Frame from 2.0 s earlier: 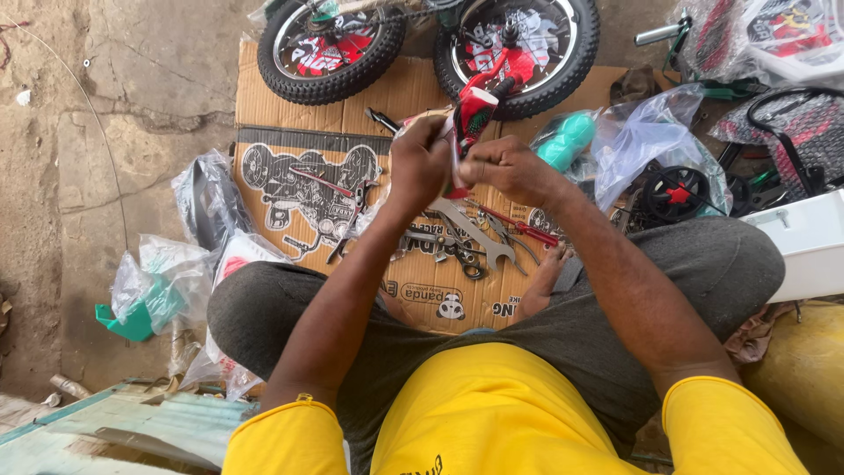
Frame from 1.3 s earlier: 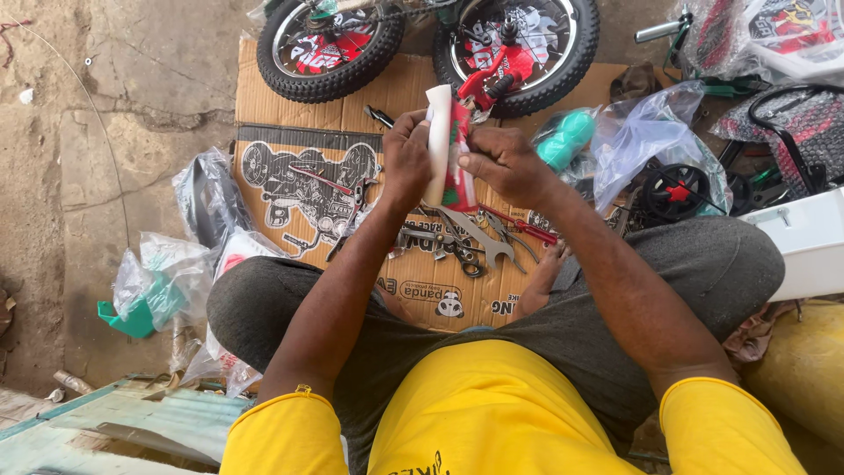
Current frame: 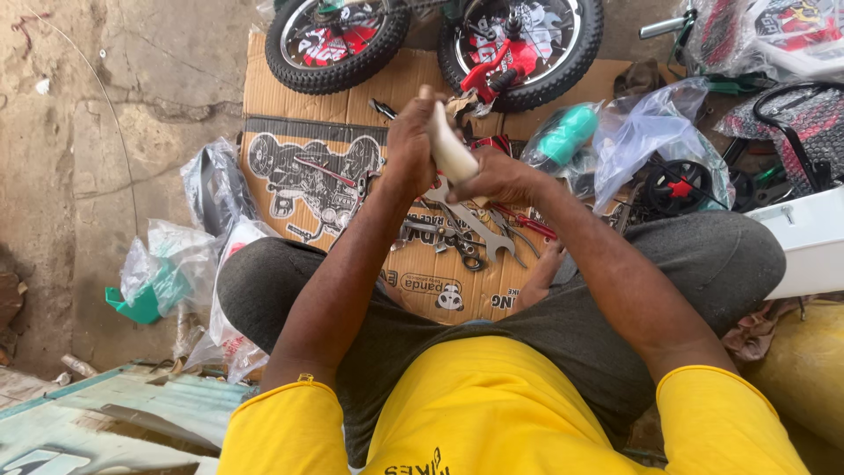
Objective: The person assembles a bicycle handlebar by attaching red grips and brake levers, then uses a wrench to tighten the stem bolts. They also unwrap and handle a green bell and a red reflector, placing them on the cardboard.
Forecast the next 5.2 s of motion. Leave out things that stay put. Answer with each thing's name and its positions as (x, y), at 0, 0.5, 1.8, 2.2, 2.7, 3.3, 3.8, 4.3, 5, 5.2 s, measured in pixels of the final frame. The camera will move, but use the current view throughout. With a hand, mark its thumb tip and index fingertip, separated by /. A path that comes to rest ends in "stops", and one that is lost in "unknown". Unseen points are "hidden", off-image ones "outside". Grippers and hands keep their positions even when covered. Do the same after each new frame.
white foam tube: (451, 148) (458, 113) (473, 114) (469, 157) (453, 137) (447, 135) (452, 140) (450, 138) (408, 159) (408, 159)
red printed handlebar pad cover: (491, 145) (491, 145) (491, 145) (491, 145) (491, 145) (491, 145) (452, 150) (454, 102) (450, 98) (442, 101)
left hand: (426, 91)/(444, 97) (410, 59)/(416, 60) (483, 130)/(478, 126) (482, 147)/(486, 151) (467, 147)/(463, 137) (454, 139)/(445, 139) (458, 153)/(446, 145) (464, 144)/(454, 125) (504, 109)/(506, 108) (494, 107)/(492, 111)
right hand: (451, 197)/(454, 185) (461, 139)/(477, 101) (496, 141)/(495, 112) (481, 165)/(485, 139) (453, 150)/(463, 135) (461, 132)/(464, 122) (501, 170)/(526, 150) (505, 129)/(517, 115) (530, 119)/(529, 91) (540, 104)/(539, 87)

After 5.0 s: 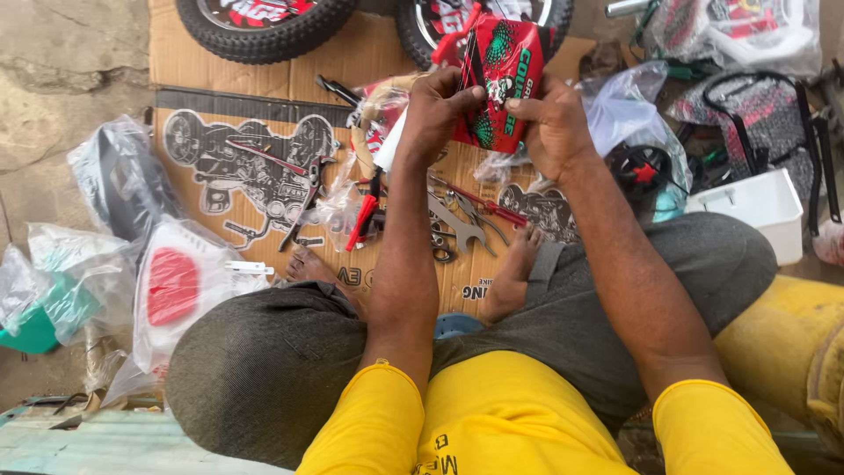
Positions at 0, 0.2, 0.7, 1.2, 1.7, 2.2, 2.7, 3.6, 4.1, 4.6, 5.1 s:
red printed handlebar pad cover: (501, 84) (494, 87) (465, 103) (474, 113) (436, 128) (413, 123) (407, 133) (416, 128) (411, 120) (409, 123) (405, 124)
left hand: (482, 88)/(483, 88) (469, 85)/(466, 90) (439, 86)/(438, 66) (446, 108)/(446, 94) (413, 118)/(413, 115) (394, 118)/(390, 111) (385, 127)/(373, 118) (408, 109)/(412, 121) (417, 133)/(404, 113) (411, 140)/(399, 126) (410, 132)/(403, 121)
right hand: (514, 101)/(511, 69) (523, 85)/(520, 64) (493, 101)/(492, 84) (498, 92)/(512, 59) (466, 100)/(462, 81) (441, 120)/(451, 92) (431, 119)/(433, 98) (419, 130)/(411, 119) (413, 119)/(415, 122) (399, 121)/(408, 117) (408, 122)/(391, 114)

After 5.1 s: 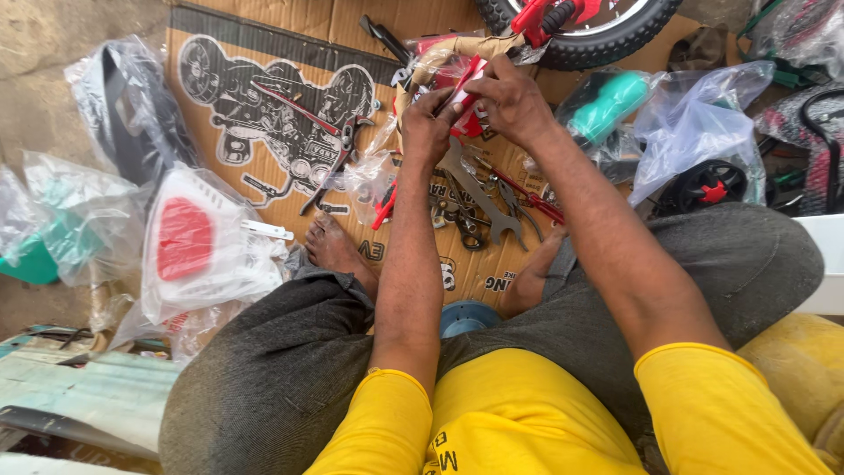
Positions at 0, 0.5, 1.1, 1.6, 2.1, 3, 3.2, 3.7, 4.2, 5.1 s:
handlebar with red grips and brake levers: (434, 71) (434, 71) (430, 77) (434, 86) (445, 86) (469, 88) (506, 101) (446, 58) (418, 94) (385, 77)
red printed handlebar pad cover: (466, 95) (458, 102) (459, 100) (456, 106) (463, 107) (487, 102) (542, 94) (448, 27) (413, 70) (399, 59)
green bottle in clear plastic bag: (607, 107) (607, 107) (607, 107) (607, 107) (607, 107) (607, 107) (607, 107) (607, 107) (611, 102) (583, 64)
left hand: (463, 99)/(457, 83) (465, 116)/(450, 88) (461, 113)/(453, 95) (452, 116)/(441, 120) (435, 114)/(430, 108) (449, 88)/(441, 94) (492, 79)/(483, 82) (415, 60)/(436, 49) (444, 94)/(466, 83) (576, 109)/(540, 13)
right hand: (466, 90)/(450, 78) (458, 89)/(444, 87) (471, 88)/(445, 86) (464, 98)/(445, 87) (482, 89)/(461, 70) (588, 142)/(594, 117) (525, 124)/(531, 127) (554, 75)/(545, 79) (580, 128)/(603, 91) (605, 37)/(597, 43)

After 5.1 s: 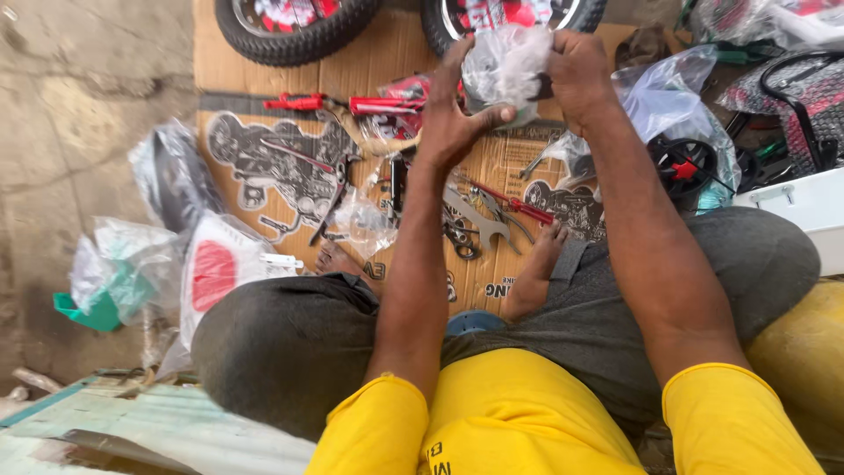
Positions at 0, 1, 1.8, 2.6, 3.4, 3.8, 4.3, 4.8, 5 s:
green bottle in clear plastic bag: (506, 74) (451, 76) (471, 50) (478, 107) (478, 90) (496, 84) (552, 75) (506, 84) (487, 99)
left hand: (512, 111)/(468, 44) (451, 49)/(426, 39) (478, 85)/(421, 11) (471, 109)/(436, 53) (454, 70)/(450, 102) (488, 93)/(464, 130) (415, 126)/(375, 88) (494, 143)/(450, 60) (448, 132)/(421, 52)
right hand: (528, 52)/(525, 58) (447, 144)/(454, 63) (499, 27)/(472, 8) (484, 56)/(483, 12) (455, 93)/(478, 28) (493, 47)/(497, 8) (576, 27)/outside outside (532, 39)/outside

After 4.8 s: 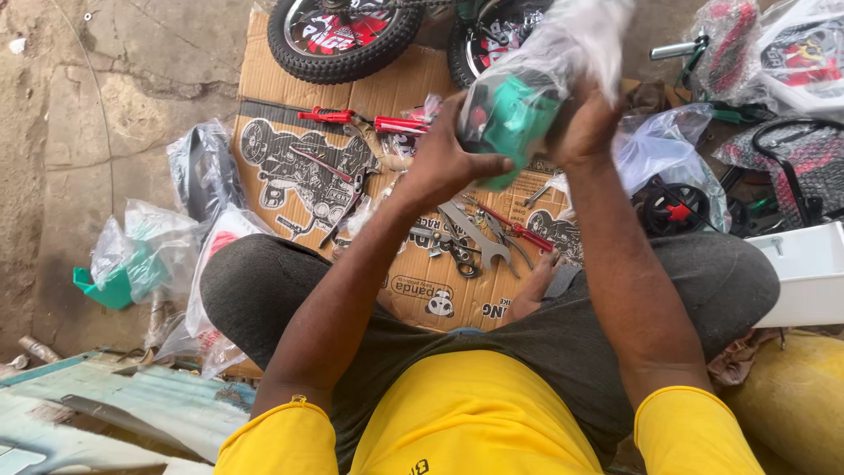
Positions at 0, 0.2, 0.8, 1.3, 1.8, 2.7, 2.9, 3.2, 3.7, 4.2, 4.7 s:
green bottle in clear plastic bag: (518, 116) (500, 127) (465, 97) (507, 106) (468, 110) (442, 116) (448, 130) (449, 142) (447, 159) (446, 161) (438, 143)
left hand: (503, 166)/(471, 92) (463, 153)/(447, 83) (430, 94)/(411, 56) (504, 129)/(502, 82) (456, 127)/(413, 62) (442, 125)/(405, 68) (442, 133)/(430, 96) (442, 148)/(434, 116) (443, 149)/(438, 123) (440, 143)/(439, 119) (427, 133)/(424, 104)
right hand: (603, 51)/(566, 31) (544, 80)/(543, 37) (532, 69)/(523, 44) (598, 61)/(629, 30) (574, 80)/(605, 28) (530, 117)/(522, 117) (525, 123)/(513, 119) (507, 128)/(501, 102) (488, 151)/(487, 93) (479, 148)/(482, 110) (537, 149)/(537, 137)

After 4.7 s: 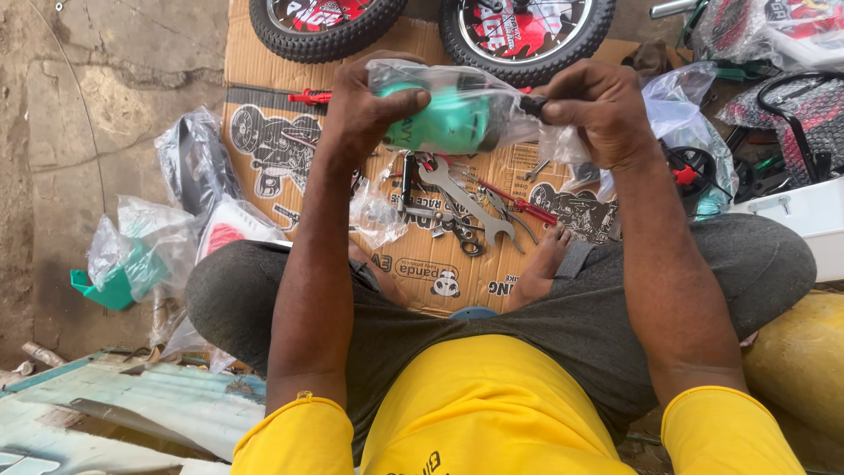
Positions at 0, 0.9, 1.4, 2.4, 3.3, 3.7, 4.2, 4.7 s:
green bottle in clear plastic bag: (438, 113) (435, 94) (453, 112) (453, 103) (477, 107) (477, 124) (457, 123) (451, 123)
black plastic bottle holder: (533, 104) (533, 82) (535, 81) (509, 89) (621, 131) (526, 172) (496, 169) (496, 182)
left hand: (427, 102)/(421, 72) (435, 101)/(415, 56) (459, 132)/(439, 57) (439, 90)/(436, 75) (455, 94)/(453, 83) (472, 122)/(454, 83) (439, 101)/(434, 88) (427, 93)/(427, 98)
right hand: (542, 114)/(542, 101) (524, 100)/(538, 43) (528, 104)/(532, 57) (510, 101)/(508, 60) (624, 62)/(625, 49) (505, 109)/(497, 99) (491, 120)/(491, 114) (483, 133)/(487, 81)

